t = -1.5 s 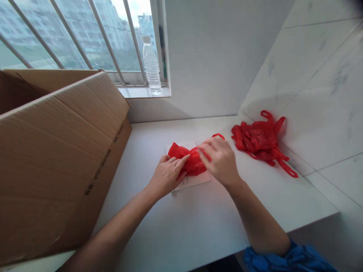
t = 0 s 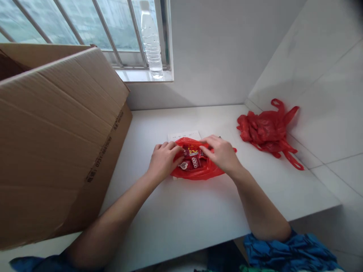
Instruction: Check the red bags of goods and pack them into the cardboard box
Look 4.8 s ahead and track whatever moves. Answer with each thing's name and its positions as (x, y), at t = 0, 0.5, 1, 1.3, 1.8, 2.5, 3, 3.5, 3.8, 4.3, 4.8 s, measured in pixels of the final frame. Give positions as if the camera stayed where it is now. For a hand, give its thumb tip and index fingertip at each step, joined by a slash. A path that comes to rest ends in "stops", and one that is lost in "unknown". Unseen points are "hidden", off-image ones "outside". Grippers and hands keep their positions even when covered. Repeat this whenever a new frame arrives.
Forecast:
dark red snack packet with white logo: (191, 151) (190, 150) (193, 143) (189, 142) (190, 144) (183, 153) hidden hidden hidden hidden hidden
red snack packet with white lettering: (195, 162) (195, 162) (195, 162) (195, 162) (195, 162) (195, 162) (197, 163) (188, 149) (188, 148) (187, 148) (187, 156)
left hand: (182, 155)/(181, 152) (180, 156)/(176, 150) (176, 146)/(174, 145) (183, 149)/(181, 147) (179, 150)/(186, 147) (177, 150)/(185, 143) (182, 157)/(185, 154) (184, 148)/(183, 143) (184, 148)/(180, 140) (181, 145)/(176, 151) (181, 152)/(182, 151)
right hand: (203, 147)/(199, 144) (194, 161)/(193, 152) (201, 140)/(201, 141) (199, 140)/(199, 143) (193, 146)/(189, 135) (195, 149)/(194, 153) (197, 162)/(200, 159) (199, 153)/(192, 155) (194, 149)/(191, 145) (198, 145)/(192, 142) (205, 155)/(203, 150)

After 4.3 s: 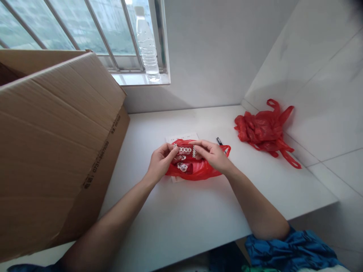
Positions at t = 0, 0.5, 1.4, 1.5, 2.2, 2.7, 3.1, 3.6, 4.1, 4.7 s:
red plastic bag of snacks: (193, 166) (192, 160) (191, 162) (191, 162) (192, 161) (190, 156) (189, 158) (189, 159) (189, 158) (188, 155)
red snack packet with white lettering: (185, 150) (186, 159) hidden hidden (183, 151) stops
small dark wrapped candy: hidden (200, 154) (188, 151) (186, 150) (193, 149) hidden hidden hidden hidden hidden
left hand: (180, 147)/(175, 154) (180, 155)/(181, 153) (184, 153)/(182, 155) (182, 150)/(178, 155) (179, 147)/(181, 160) (181, 170)/(181, 158) (178, 173)/(181, 156) (177, 158)/(171, 152) (172, 158)/(174, 149) (172, 158)/(178, 151)
right hand: (197, 147)/(190, 145) (203, 156)/(202, 152) (189, 157)/(183, 144) (188, 155)/(189, 139) (199, 144)/(195, 147) (191, 164)/(189, 164) (192, 163)/(190, 159) (195, 150)/(193, 156) (196, 157)/(192, 159) (193, 149)/(189, 144)

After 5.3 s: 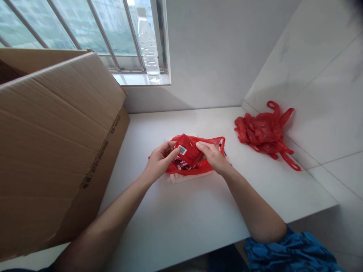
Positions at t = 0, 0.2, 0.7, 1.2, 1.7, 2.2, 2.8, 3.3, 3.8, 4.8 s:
red plastic bag of snacks: (192, 162) (192, 162) (192, 162) (192, 162) (192, 162) (192, 162) (188, 156) (189, 157) (190, 157) (191, 153)
red snack pouch with yellow characters: (188, 150) (187, 150) (176, 160) (187, 149) (187, 148) (184, 154) (185, 147) stops
left hand: (180, 149)/(181, 148) (181, 149)/(179, 150) (187, 162)/(188, 166) (179, 146)/(179, 154) (177, 148)/(178, 154) (172, 145)/(170, 150) (162, 140)/(164, 139) (178, 162)/(176, 156) (176, 161)/(175, 155) (157, 155)/(152, 160)
right hand: (197, 143)/(196, 154) (197, 142)/(193, 152) (188, 154)/(182, 152) (197, 142)/(195, 147) (198, 142)/(196, 148) (197, 143)/(197, 153) (200, 143)/(199, 140) (190, 166)/(187, 160) (196, 152)/(194, 155) (222, 131)/(222, 134)

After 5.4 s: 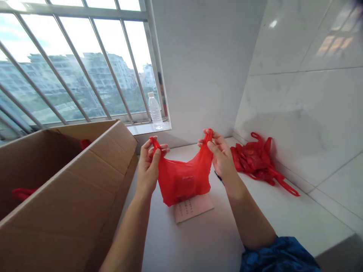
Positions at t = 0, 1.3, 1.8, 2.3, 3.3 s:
red plastic bag of snacks: (184, 180) (181, 190) (183, 188) (187, 190) (189, 197)
left hand: (161, 149)/(157, 139) (183, 167)/(186, 164) (165, 161)/(164, 158) (184, 177)/(183, 177) (185, 191)/(185, 187)
right hand: (210, 142)/(207, 131) (183, 167)/(183, 168) (205, 196)/(206, 197) (191, 191)/(191, 167) (189, 191)/(188, 185)

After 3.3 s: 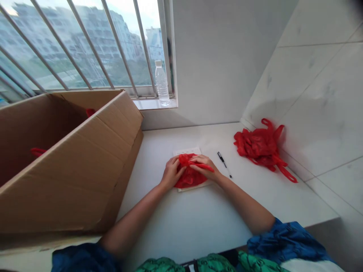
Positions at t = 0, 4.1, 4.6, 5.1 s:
red plastic bag of goods: (263, 141) (263, 141) (258, 136) (244, 133)
right hand: (190, 167)/(189, 161) (195, 185)/(194, 199) (252, 136)/(253, 134) (247, 138)/(249, 133)

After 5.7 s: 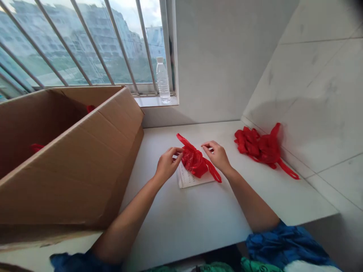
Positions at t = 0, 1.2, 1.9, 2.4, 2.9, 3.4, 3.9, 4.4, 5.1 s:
red plastic bag of goods: (195, 161) (187, 163) (193, 158) (193, 163) (195, 161) (196, 160) (201, 154) (204, 160) (203, 164)
left hand: (183, 154)/(185, 153) (187, 154)/(189, 152) (183, 152)/(184, 154) (191, 155)/(191, 157) (191, 154)/(193, 151) (190, 153)/(191, 153) (180, 149)/(184, 152) (188, 161)/(191, 168) (198, 164)/(193, 172)
right hand: (204, 149)/(201, 149) (198, 156)/(196, 151) (207, 151)/(206, 152) (197, 157)/(198, 157) (204, 153)/(203, 151) (207, 150)/(207, 153) (219, 144)/(218, 145) (228, 142)/(225, 144) (233, 146)/(235, 138)

